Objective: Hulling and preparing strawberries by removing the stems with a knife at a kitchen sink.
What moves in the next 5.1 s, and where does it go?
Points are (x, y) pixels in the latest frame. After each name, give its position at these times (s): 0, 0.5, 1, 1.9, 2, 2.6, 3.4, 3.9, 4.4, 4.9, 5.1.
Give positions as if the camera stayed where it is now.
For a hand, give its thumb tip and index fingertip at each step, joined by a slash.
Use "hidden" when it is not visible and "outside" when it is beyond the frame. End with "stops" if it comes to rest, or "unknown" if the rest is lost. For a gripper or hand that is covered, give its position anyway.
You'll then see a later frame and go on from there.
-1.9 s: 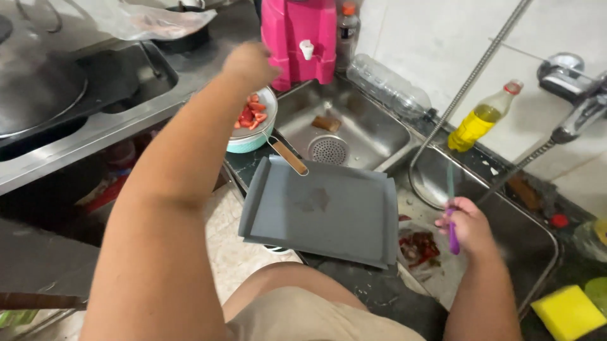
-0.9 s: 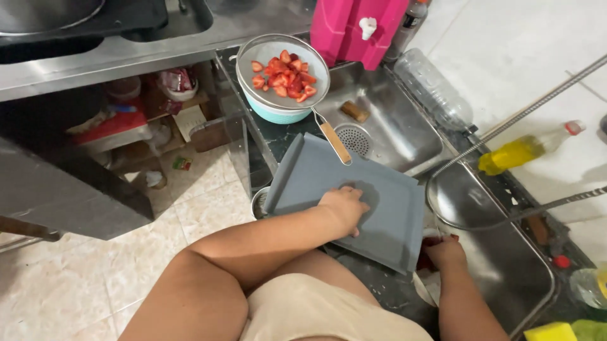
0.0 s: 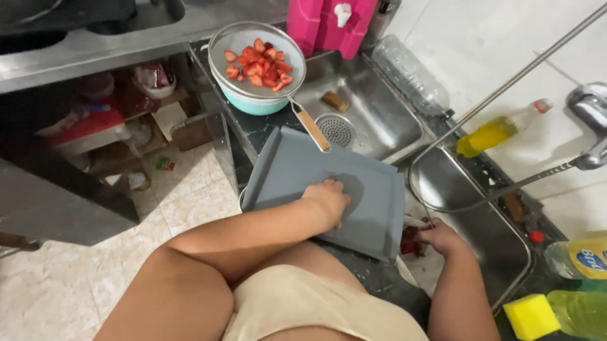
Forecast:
purple-handled knife: hidden (454, 228) (461, 233) (448, 183) (447, 181) (445, 183) (449, 181) (449, 190) (457, 205) (442, 197) (419, 193)
strawberry: (415, 190) (438, 213) (440, 203) (438, 186) (440, 187) (433, 184) (436, 184) (443, 180) (420, 183) (336, 178) (327, 178)
left hand: (339, 223)/(344, 201) (415, 212)/(418, 195) (445, 209)/(440, 197) (436, 181)/(443, 178) (437, 187)/(443, 180) (432, 190)/(437, 178) (440, 190)/(442, 178) (443, 183)/(443, 172) (418, 185)/(423, 174) (328, 185)/(340, 175) (325, 187)/(336, 168)
right hand: (412, 237)/(420, 231) (436, 207)/(438, 205) (461, 196)/(446, 205) (440, 189)/(440, 192) (439, 190)/(442, 195) (439, 192)/(449, 200) (441, 189)/(449, 205) (443, 191)/(445, 210) (443, 217)/(452, 227) (439, 206)/(443, 187) (424, 210)/(423, 192)

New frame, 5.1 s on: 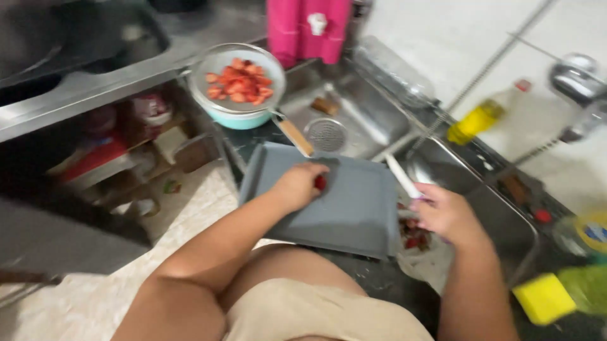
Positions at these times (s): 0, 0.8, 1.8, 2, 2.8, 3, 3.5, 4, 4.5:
purple-handled knife: (410, 188) (349, 201) (334, 194) (340, 199) (333, 198) (342, 199) (334, 196) (335, 203) (338, 202)
left hand: (318, 191)/(327, 171) (325, 187)/(322, 179) (326, 191)/(322, 181) (324, 192)/(320, 181) (324, 191)/(320, 182) (323, 192)/(318, 183) stops
right hand: (416, 203)/(414, 186) (361, 222)/(349, 197) (348, 216)/(333, 195) stops

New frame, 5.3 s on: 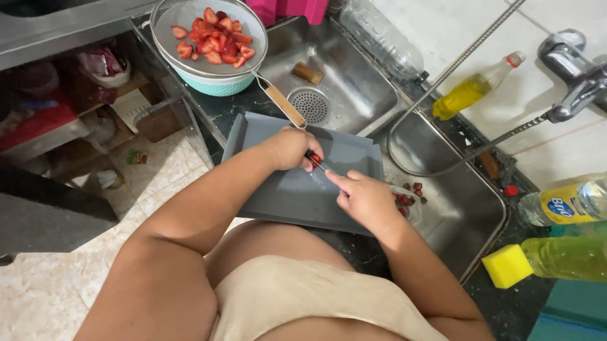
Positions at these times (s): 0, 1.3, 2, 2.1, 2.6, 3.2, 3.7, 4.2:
purple-handled knife: (324, 170) (430, 163) (420, 186) (418, 187) (403, 184) (389, 177) hidden hidden
strawberry: (314, 159) (333, 169) hidden hidden hidden hidden hidden hidden
left hand: (313, 171)/(321, 159) (324, 170)/(338, 174) (185, 10)/(196, 1) (207, 11)/outside (351, 171)/(360, 164) (323, 202)/(330, 177) (327, 201)/(333, 176) (322, 197)/(325, 175)
right hand: (345, 194)/(328, 174) (426, 182)/(433, 152) (414, 188)/(413, 182) (403, 191)/(398, 187) (391, 193)/(396, 187) (373, 183)/(376, 174) (369, 187)/(370, 179) (348, 188)/(352, 177)

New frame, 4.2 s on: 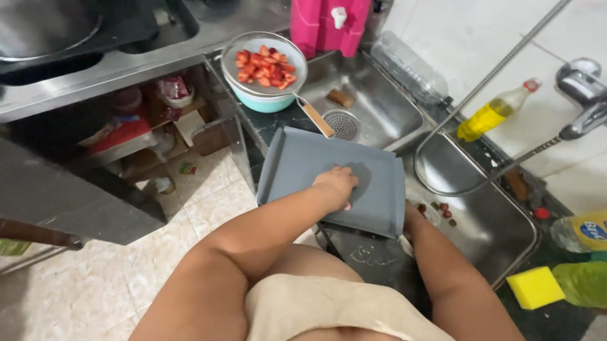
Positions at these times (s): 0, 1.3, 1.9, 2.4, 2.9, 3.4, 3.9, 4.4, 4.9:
purple-handled knife: hidden (456, 202) (461, 195) (456, 185) (442, 178) (441, 179) (444, 177) (459, 193) (450, 203)
strawberry: hidden (439, 200) (436, 188) (431, 177) (432, 183) (435, 183) (434, 182) (408, 172) (358, 165)
left hand: (347, 205)/(351, 186) (379, 204)/(384, 184) (437, 200)/(445, 185) (424, 178)/(435, 169) (427, 184)/(436, 175) (434, 187)/(440, 177) (435, 181)/(438, 175) (405, 168)/(410, 166) (353, 160)/(362, 157)
right hand: (374, 203)/(378, 194) (438, 191)/(438, 184) (436, 192)/(439, 187) (462, 186)/(444, 188) (427, 190)/(441, 196) (432, 185)/(436, 195) (437, 183)/(436, 196) (444, 201)/(456, 207) (435, 201)/(449, 218)

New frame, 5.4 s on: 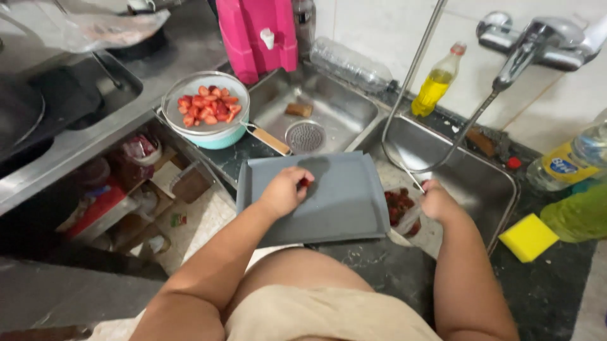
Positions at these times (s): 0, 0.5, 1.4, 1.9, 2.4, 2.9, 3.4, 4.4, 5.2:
purple-handled knife: (417, 184) (387, 173) (322, 205) (318, 201) (320, 202) (314, 204) (316, 201) (312, 202) (316, 207)
left hand: (307, 189)/(311, 180) (303, 189)/(296, 179) (306, 196)/(299, 188) (310, 195)/(304, 187) (305, 192)/(298, 188) stops
right hand: (421, 197)/(423, 191) (392, 192)/(393, 169) (340, 225)/(325, 206) (332, 215)/(316, 197) (335, 217)/(318, 196) (325, 216)/(309, 199) (334, 219)/(316, 201) (327, 219)/(310, 201) (329, 223)/(313, 206)

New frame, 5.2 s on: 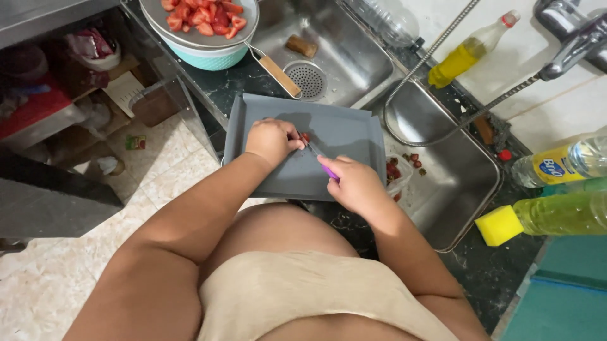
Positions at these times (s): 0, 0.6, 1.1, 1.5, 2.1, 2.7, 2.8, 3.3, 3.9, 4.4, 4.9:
purple-handled knife: (321, 161) (313, 158) (388, 155) (435, 150) (420, 159) (433, 158) (436, 158) (451, 156) (441, 155) (433, 137) (434, 142)
strawberry: (303, 138) (305, 137) (313, 141) (321, 100) hidden hidden hidden hidden hidden hidden hidden
strawberry: hidden hidden hidden hidden hidden hidden hidden (421, 156) (431, 139) (424, 142) (424, 136)
left hand: (301, 144)/(295, 139) (301, 142)/(295, 139) (310, 150)/(316, 142) (313, 113)/(324, 106) outside (332, 167)/(338, 148) (332, 167)/(338, 148) (407, 166)/(412, 148) (432, 140)/(433, 133) (426, 144)/(429, 135) (423, 142)/(425, 131)
right hand: (333, 181)/(317, 159) (326, 177)/(310, 155) (391, 180)/(393, 155) (429, 165)/(442, 146) (414, 168)/(414, 167) (372, 166)/(375, 155) (372, 171)/(373, 161) (427, 154)/(425, 146) (454, 143)/(434, 144) (422, 147)/(431, 153) (427, 144)/(429, 161)

